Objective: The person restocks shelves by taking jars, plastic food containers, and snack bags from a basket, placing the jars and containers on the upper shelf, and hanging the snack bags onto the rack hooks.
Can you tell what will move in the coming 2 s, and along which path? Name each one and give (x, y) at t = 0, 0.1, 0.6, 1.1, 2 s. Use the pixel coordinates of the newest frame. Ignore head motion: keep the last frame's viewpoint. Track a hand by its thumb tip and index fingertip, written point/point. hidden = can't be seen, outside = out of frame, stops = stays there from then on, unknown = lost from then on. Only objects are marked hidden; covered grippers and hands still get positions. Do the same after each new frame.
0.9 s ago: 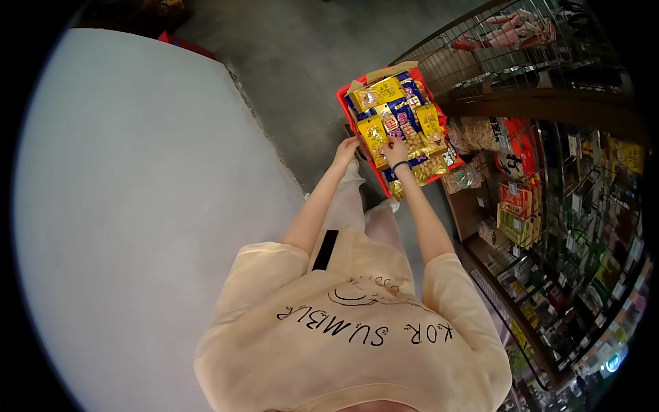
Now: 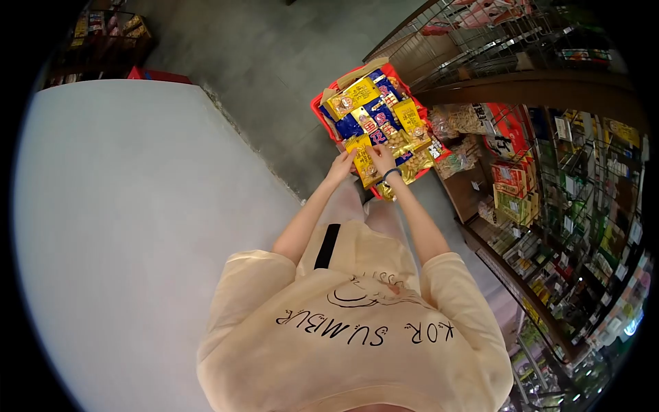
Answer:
yellow snack bag: (364, 162) (367, 167) (395, 198) (457, 219) (556, 268)
left hand: (355, 149)/(359, 153) (358, 153)/(362, 159) (401, 182)/(397, 179) (468, 206)/(465, 199) (571, 256)/(570, 249)
right hand: (365, 147)/(369, 152) (371, 152)/(373, 156) (407, 192)/(406, 191) (472, 214)/(468, 211) (567, 269)/(570, 262)

